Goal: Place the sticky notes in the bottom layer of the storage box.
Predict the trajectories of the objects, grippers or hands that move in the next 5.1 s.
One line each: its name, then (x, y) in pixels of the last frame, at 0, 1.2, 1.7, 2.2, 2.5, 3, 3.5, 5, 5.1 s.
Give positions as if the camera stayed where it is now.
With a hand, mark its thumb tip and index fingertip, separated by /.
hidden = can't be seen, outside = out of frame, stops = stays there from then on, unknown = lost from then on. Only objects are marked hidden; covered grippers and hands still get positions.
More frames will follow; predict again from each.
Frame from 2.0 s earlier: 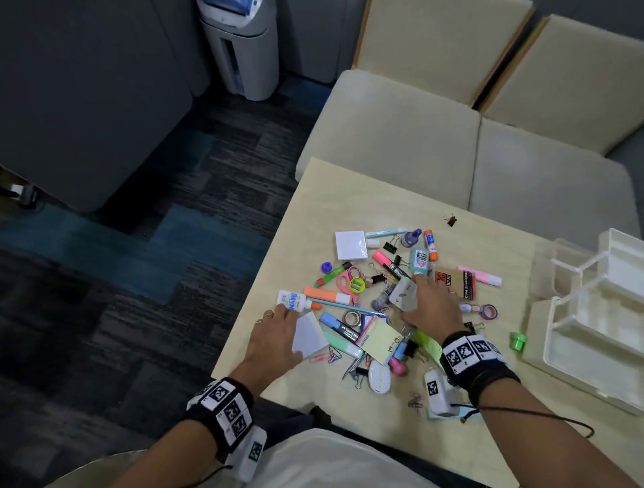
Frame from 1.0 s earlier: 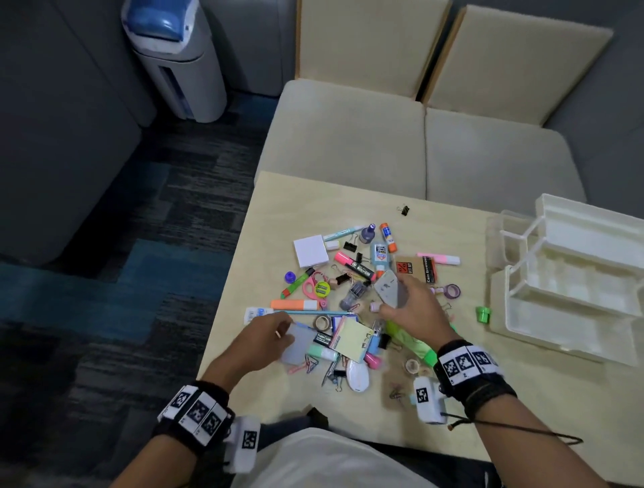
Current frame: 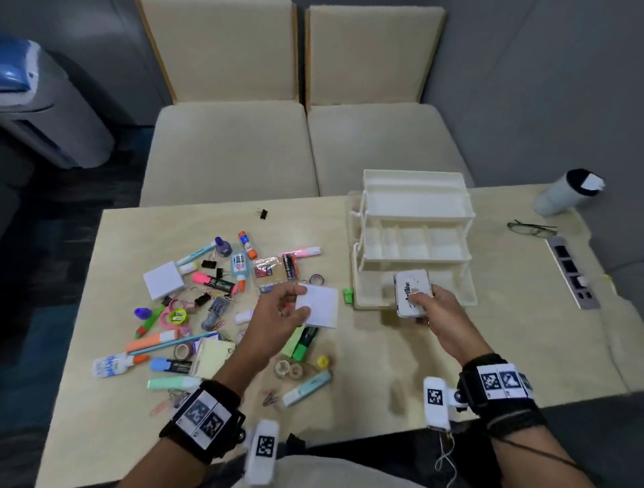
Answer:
white sticky note pad: (318, 305) (372, 307) (379, 309) (378, 308) (379, 287) (394, 277) stops
white Artline stamp pad: (412, 293) (413, 282) (409, 281) (420, 271) (423, 271) (428, 273) stops
green sticky note pad with smiley: (292, 342) (292, 342) (292, 342) (292, 342) (292, 342) (292, 342) (292, 342) (279, 336) (278, 326)
left hand: (305, 309)/(304, 292) (368, 309)/(369, 294) (371, 310)/(372, 296) (371, 308)/(371, 295) (382, 296)/(373, 277) (404, 289)/(392, 265) (412, 292)/(396, 290) (167, 292)/(150, 267) (170, 296)/(152, 271)
right hand: (410, 298)/(405, 291) (423, 289)/(411, 275) (419, 301)/(415, 274) (412, 272)/(430, 278) (421, 272)/(431, 284) (426, 293)/(433, 303) (428, 294)/(432, 303) (273, 335)/(269, 330) (268, 325)/(269, 321)

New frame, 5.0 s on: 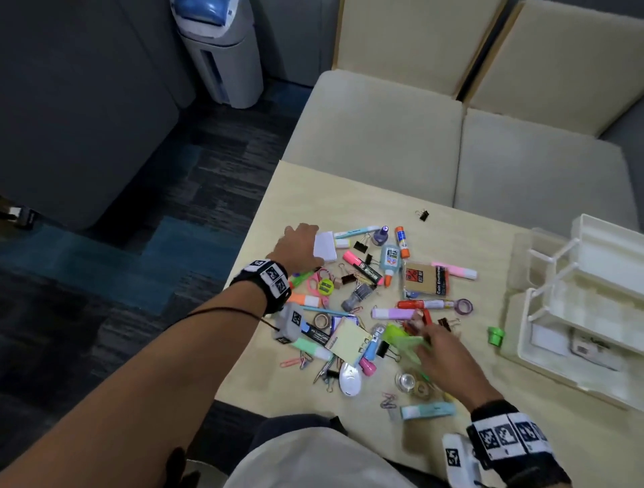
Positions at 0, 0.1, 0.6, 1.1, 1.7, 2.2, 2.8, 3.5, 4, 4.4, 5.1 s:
white sticky note pad: (323, 247) (324, 246) (339, 275) (402, 294) (498, 369) (551, 354) (625, 406) (620, 406) (632, 411) (636, 405) (601, 366)
green sticky note pad with smiley: (411, 345) (417, 336) (387, 301) (404, 317) (501, 377) (558, 366) (636, 406) (623, 403) (633, 407) (634, 403) (603, 371)
brown note pack with red and black label: (426, 280) (426, 280) (426, 280) (426, 280) (436, 277) (535, 349) (602, 391) (602, 390) (615, 397) (616, 390) (571, 352)
left hand: (323, 261)/(312, 230) (324, 265)/(312, 234) (338, 270)/(335, 260) (409, 267)/(410, 271) (419, 278)/(423, 263) (552, 332)/(556, 331) (594, 367)/(597, 370) (567, 352)/(524, 321) (565, 347)/(518, 314) (541, 350)/(513, 317) (552, 343)/(542, 332)
right hand: (417, 347)/(415, 339) (422, 337)/(426, 334) (399, 296)/(396, 289) (411, 307)/(419, 301) (519, 376)/(519, 360) (580, 371)/(564, 360) outside outside/(640, 406) outside outside (620, 379)/(613, 374)

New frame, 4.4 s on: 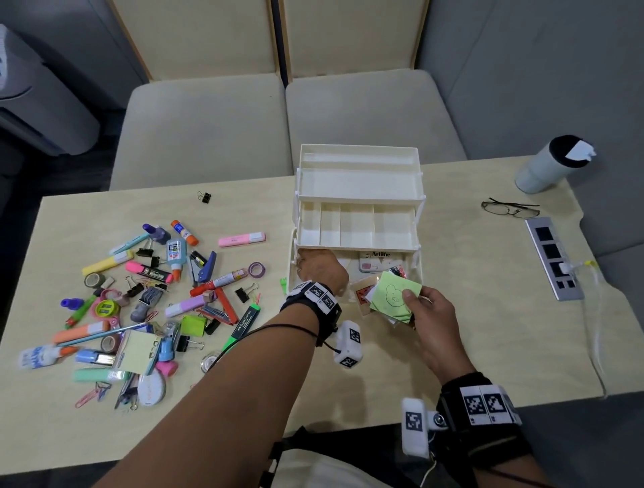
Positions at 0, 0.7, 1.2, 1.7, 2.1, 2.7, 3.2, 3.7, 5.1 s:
white sticky note pad: (388, 298) (356, 275) hidden hidden hidden hidden hidden hidden hidden
green sticky note pad with smiley: (394, 296) (367, 279) (347, 269) (356, 270) (326, 260) (315, 260) (304, 265) stops
brown note pack with red and black label: (368, 292) (336, 273) (320, 262) stops
small lime sticky note pad: (193, 325) (193, 325) (193, 325) (193, 325) (193, 325) (193, 325) (192, 326) (191, 327) (216, 329)
left hand: (339, 280)/(311, 260) (324, 272)/(319, 265) (322, 293)/(320, 280) (319, 289)/(320, 286) (320, 278)/(313, 274) (317, 291)/(320, 285) (190, 323)/(198, 314) (76, 379)/(85, 367) (134, 348)/(122, 338)
right hand: (408, 292)/(408, 288) (375, 280)/(370, 278) (351, 270)/(350, 268) (358, 275)/(357, 270) (333, 265)/(330, 263) (333, 272)/(326, 275) (241, 298)/(237, 298) (188, 341)/(181, 316) (209, 330)/(203, 326)

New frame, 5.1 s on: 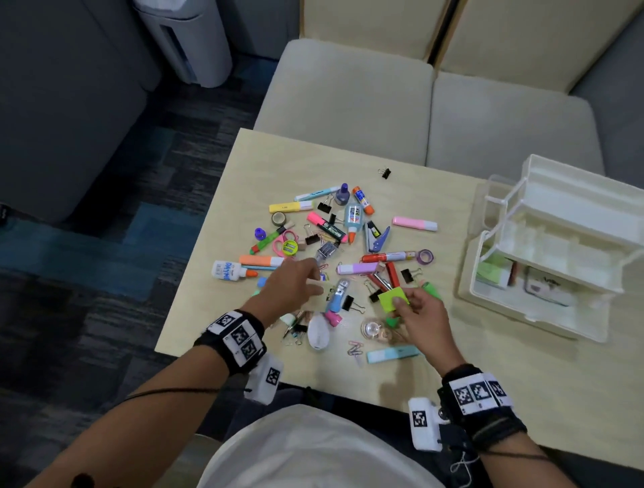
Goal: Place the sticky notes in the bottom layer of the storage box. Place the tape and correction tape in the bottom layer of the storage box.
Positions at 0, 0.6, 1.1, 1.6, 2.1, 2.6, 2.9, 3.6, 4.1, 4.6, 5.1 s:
pale yellow sticky note pad: hidden (499, 302) (497, 272) stops
white glue bottle with orange cap: (230, 271) (230, 271) (230, 271) (230, 271) (230, 271) (230, 271) (230, 271) (240, 273) (240, 273) (242, 282) (258, 283)
left hand: (320, 292)/(314, 281) (503, 284)/(490, 273) (482, 290)/(474, 273) (470, 296)/(462, 284) (399, 295)/(398, 289) (279, 286)/(279, 282) (249, 284)/(251, 280) (238, 278)/(236, 270) (227, 289)/(233, 266) (235, 293)/(238, 274) (266, 287)/(266, 268)
right hand: (395, 299)/(393, 295) (508, 301)/(500, 298) (512, 279)/(513, 275) (503, 272)/(506, 269) (486, 267)/(488, 257) (371, 278)/(367, 276) (351, 264)/(349, 262) (305, 274)/(299, 272) (292, 299)/(292, 290) (298, 303)/(301, 301) (392, 283)/(398, 277)

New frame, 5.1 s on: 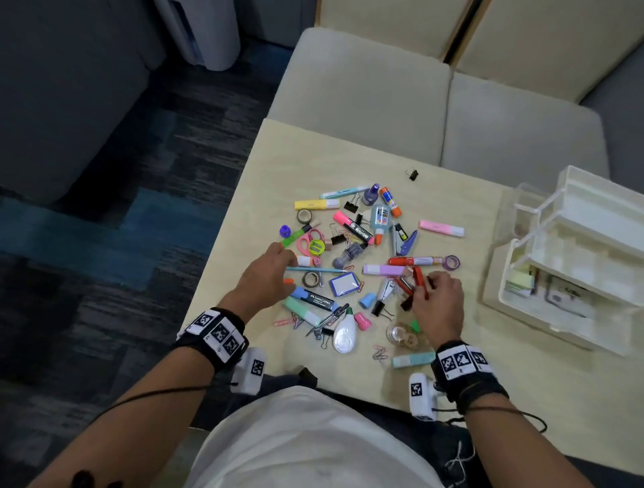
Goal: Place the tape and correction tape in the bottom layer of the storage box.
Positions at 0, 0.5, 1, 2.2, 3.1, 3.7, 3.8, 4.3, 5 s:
red stapler: (415, 281) (409, 279) (426, 286) (573, 315) (594, 318) (608, 319) (608, 319) (580, 317) (570, 312)
blue stapler: (406, 244) (406, 244) (413, 240) (522, 278) (601, 319) (585, 325) (583, 325) (569, 325) (581, 326)
white glue bottle with orange cap: (282, 282) (262, 283) stops
left hand: (292, 287)/(292, 267) (368, 269)/(370, 258) (417, 252)/(408, 243) (536, 290)/(542, 282) (605, 325)/(613, 326) (592, 321)/(595, 325) (589, 321)/(595, 325) (584, 314)/(579, 315) (545, 305)/(544, 295)
right hand: (421, 288)/(427, 283) (410, 276)/(415, 283) (438, 281)/(436, 292) (580, 323)/(575, 309) (636, 342)/(630, 338) (622, 338)/(621, 330) (620, 338)/(619, 331) (599, 329)/(593, 324) (574, 317)/(571, 311)

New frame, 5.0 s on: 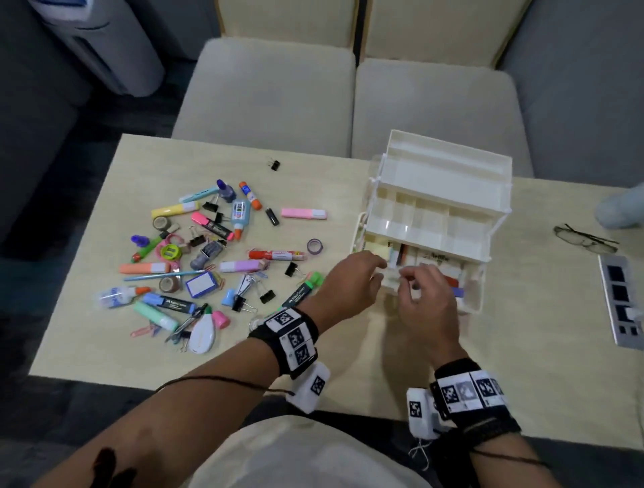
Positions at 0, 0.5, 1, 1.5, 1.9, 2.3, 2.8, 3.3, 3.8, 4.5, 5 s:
white and green correction tape: (194, 338) (194, 338) (194, 338) (199, 339) (205, 325) (213, 326) (243, 324) (227, 292) (251, 273) (272, 286) (278, 288)
white glue bottle with orange cap: (120, 297) (120, 297) (120, 297) (120, 297) (120, 297) (120, 297) (120, 297) (134, 295) (143, 292) (151, 289) hidden
small pink scissors with yellow-green tag: (170, 249) (170, 249) (170, 249) (170, 249) (170, 249) (170, 249) (170, 249) (170, 249) (170, 249) (182, 248) (181, 263)
left hand: (379, 274)/(382, 264) (213, 292)/(221, 281) (157, 305)/(165, 296) (200, 358)/(200, 323) (202, 345)/(204, 311) (201, 347)/(211, 326) (224, 323)/(232, 318) (127, 315)/(133, 296) (124, 303)/(129, 289) (177, 257)/(182, 240) (176, 279)/(187, 263)
right hand: (406, 282)/(401, 276) (270, 283)/(265, 282) (250, 282)/(232, 274) (247, 289)/(238, 279) (254, 283)/(247, 269) (230, 310)/(231, 302) (262, 322)/(260, 318) (243, 284)/(241, 282) (265, 275)/(269, 269) (290, 287)/(290, 285) (294, 293)/(296, 288)

